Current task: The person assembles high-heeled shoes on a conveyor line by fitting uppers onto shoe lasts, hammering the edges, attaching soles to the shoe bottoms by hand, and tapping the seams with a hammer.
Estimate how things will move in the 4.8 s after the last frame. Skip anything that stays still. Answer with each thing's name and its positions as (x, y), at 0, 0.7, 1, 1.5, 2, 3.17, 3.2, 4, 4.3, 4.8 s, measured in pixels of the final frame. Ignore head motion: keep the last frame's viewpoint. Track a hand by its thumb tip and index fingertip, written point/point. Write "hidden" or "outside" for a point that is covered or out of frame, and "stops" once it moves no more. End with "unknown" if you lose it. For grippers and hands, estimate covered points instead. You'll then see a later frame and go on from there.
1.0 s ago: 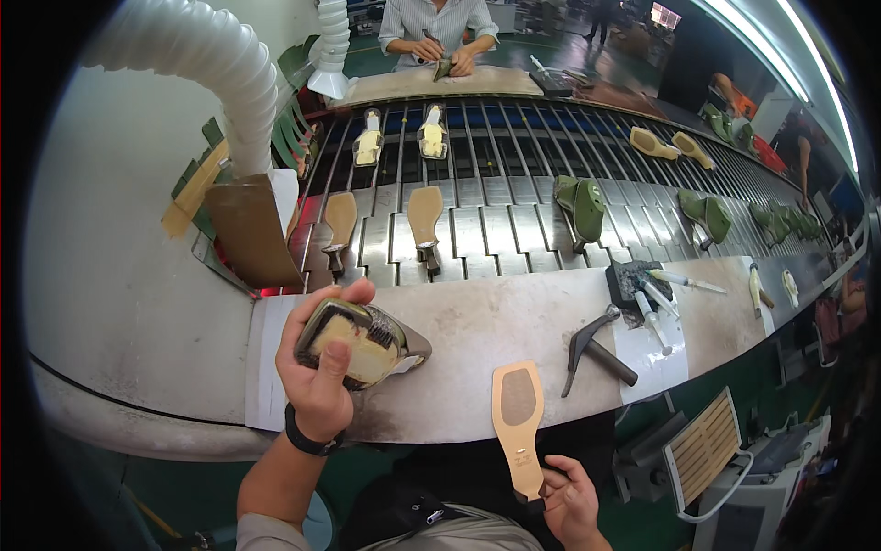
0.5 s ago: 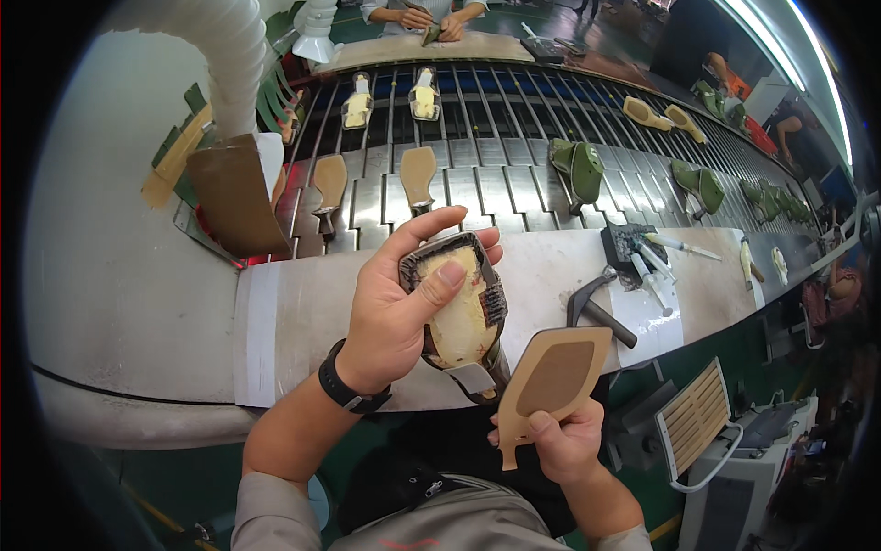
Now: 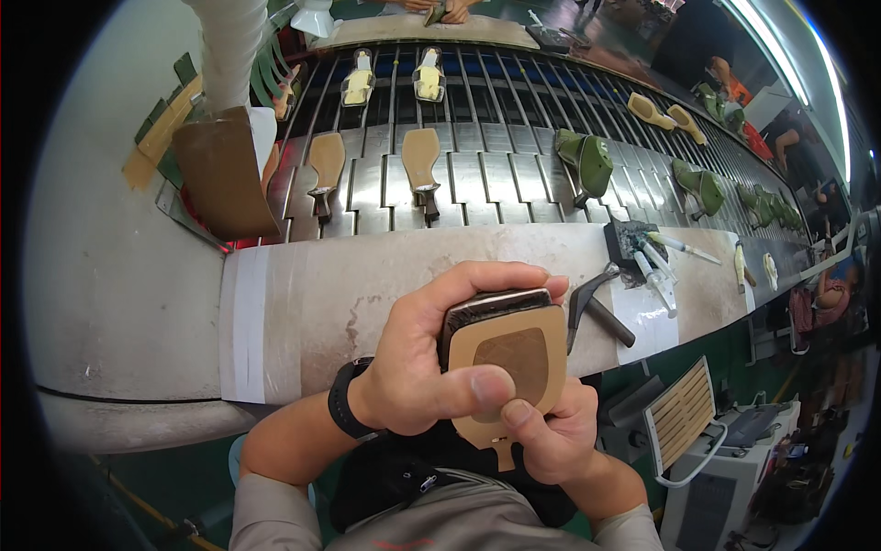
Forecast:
green shoe upper on a last: (485, 311) (496, 328) (499, 339) (505, 336) (486, 355) (464, 376) (462, 377) (441, 341) (428, 346) (442, 340)
tan sole with metallic heel: (507, 379) (509, 385) (508, 397) (520, 395) (547, 360) (470, 438) (466, 439) (389, 372) (465, 321) (486, 313)
left hand: (492, 377)/(531, 261) (520, 405)/(543, 296) (507, 368)/(543, 308) (528, 389)/(557, 304) (494, 252)/(565, 244) (422, 398)/(454, 369) (424, 402)/(444, 374) (406, 300)/(385, 273) (470, 198)/(494, 181) (496, 176)/(524, 167)
right hand: (506, 399)/(491, 414) (506, 414)/(487, 422) (500, 422)/(490, 434) (513, 417)/(498, 430) (554, 364)/(521, 372) (474, 455)/(474, 462) (465, 457)/(468, 462) (413, 407)/(433, 415) (484, 339)/(480, 365) (499, 332)/(482, 362)

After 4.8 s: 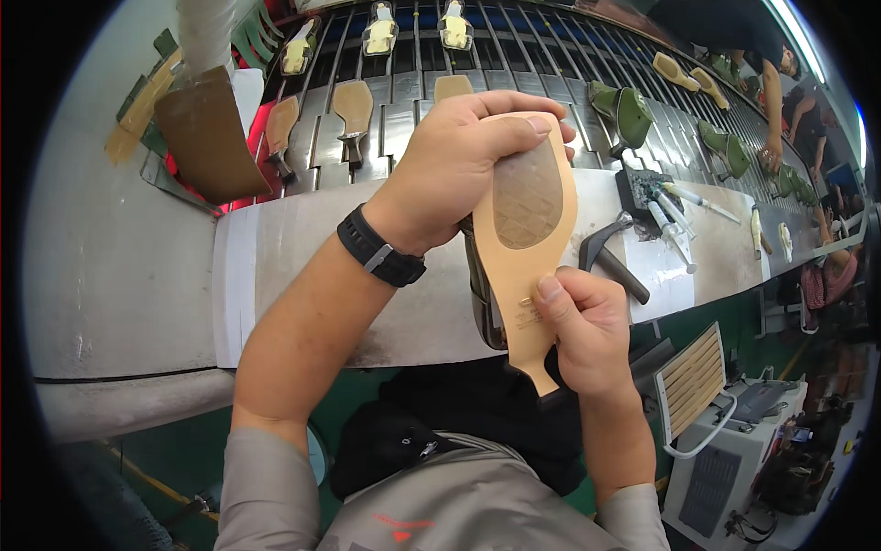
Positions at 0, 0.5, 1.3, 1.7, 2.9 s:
green shoe upper on a last: (482, 282) (503, 236) (565, 341) (540, 326) (423, 286)
tan sole with metallic heel: (527, 255) (465, 249) (541, 291) (558, 300) (450, 290)
left hand: (539, 119)/(565, 113) (453, 120)/(493, 102) (578, 202)/(608, 187) (437, 198)/(483, 227) (416, 165)/(477, 212)
right hand: (540, 275)/(521, 305) (479, 283)/(483, 312) (570, 270)/(581, 247) (642, 326)/(615, 310) (479, 277)/(465, 233)

